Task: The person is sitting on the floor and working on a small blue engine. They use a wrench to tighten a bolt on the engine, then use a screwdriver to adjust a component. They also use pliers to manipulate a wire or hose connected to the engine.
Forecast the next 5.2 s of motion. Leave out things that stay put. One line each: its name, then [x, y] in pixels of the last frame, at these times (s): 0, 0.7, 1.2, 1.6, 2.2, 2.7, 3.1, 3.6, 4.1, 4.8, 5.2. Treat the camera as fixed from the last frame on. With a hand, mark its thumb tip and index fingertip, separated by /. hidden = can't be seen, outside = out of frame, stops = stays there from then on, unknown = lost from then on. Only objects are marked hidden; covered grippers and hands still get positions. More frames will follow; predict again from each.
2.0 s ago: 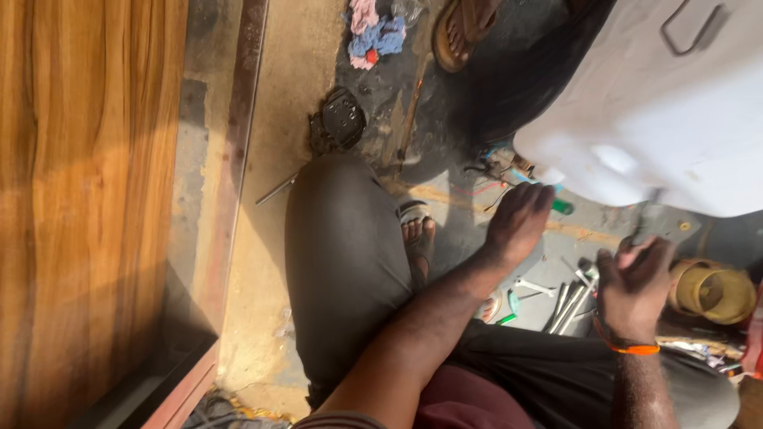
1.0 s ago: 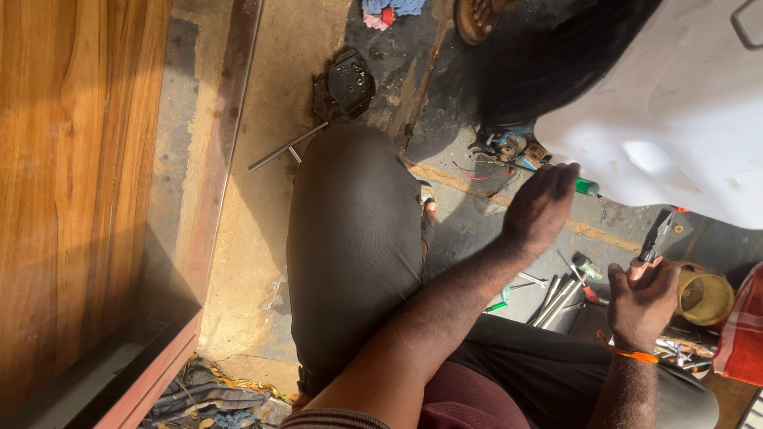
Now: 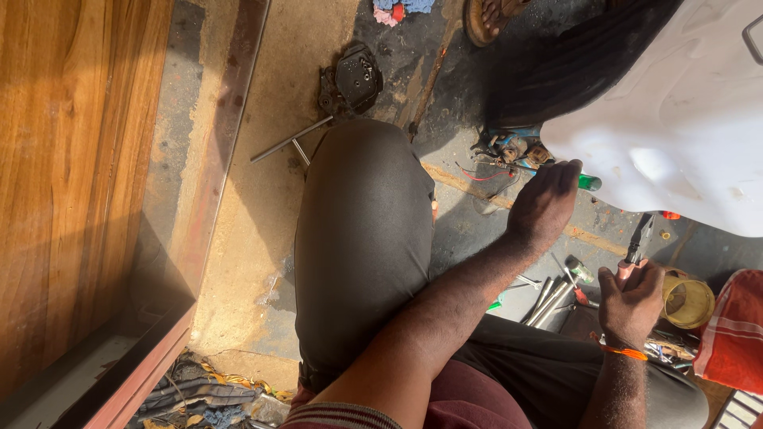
pliers with pink handles: [634, 253] [644, 244] [616, 266] [620, 277] [623, 285] [623, 284] [620, 284] [559, 258] [570, 251] [554, 198] [542, 196]
long green-handled screwdriver: [561, 176] [548, 191] [550, 193] [550, 203] [534, 198] [536, 200] [536, 199] [507, 189] [545, 215] hidden hidden
white plastic sprayer tank: [677, 117] [677, 117] [677, 117] [677, 117] [677, 117] [677, 117] [677, 117] [677, 117] [677, 117] [711, 128] [709, 133]
left hand: [570, 184]/[573, 162] [560, 201]/[568, 179] [564, 214]/[584, 191] [560, 223]/[588, 206] [553, 218]/[586, 200] [556, 221]/[588, 203] [553, 219]/[586, 202] [540, 211]/[554, 193] [579, 219]/[564, 203] [608, 155]/[608, 45] [616, 155]/[590, 64]
right hand: [602, 272]/[629, 274] [591, 256]/[624, 248] [580, 281]/[600, 279] [582, 290]/[602, 289] [587, 293]/[602, 294] [585, 292]/[602, 292] [583, 294]/[600, 295] [549, 269]/[563, 264] [545, 249]/[564, 245] [588, 178]/[585, 169] [580, 161]/[583, 146]

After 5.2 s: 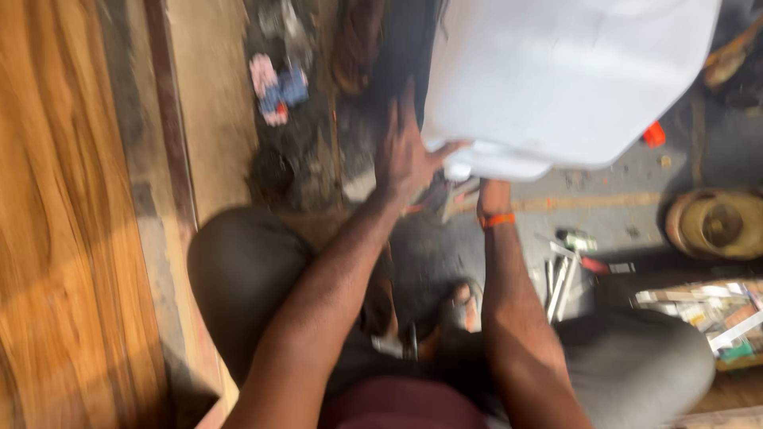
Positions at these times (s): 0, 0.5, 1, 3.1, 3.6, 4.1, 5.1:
pliers with pink handles: [463, 197] [543, 190] [533, 271] [445, 240] [475, 241] [458, 253] [442, 246]
white plastic sprayer tank: [563, 74] [541, 79] [534, 65] [542, 74] [532, 73] [527, 88] [514, 129]
left hand: [471, 143]/[406, 83] [511, 62]/[429, 38] [517, 5]/outside [502, 26]/outside [512, 36]/[465, 22] unknown
right hand: [475, 152]/[479, 134] [530, 181]/[521, 182] [526, 269]/[510, 268] [438, 253]/[413, 257] [481, 257]/[477, 266] [457, 259]/[439, 258] [435, 253]/[408, 262]

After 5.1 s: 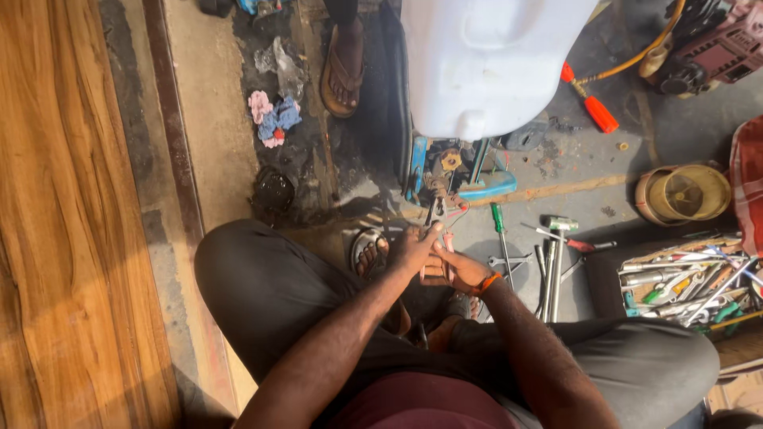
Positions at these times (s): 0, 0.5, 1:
right hand: [431, 236]/[408, 250] [415, 254]/[443, 246] [407, 252]/[444, 236]

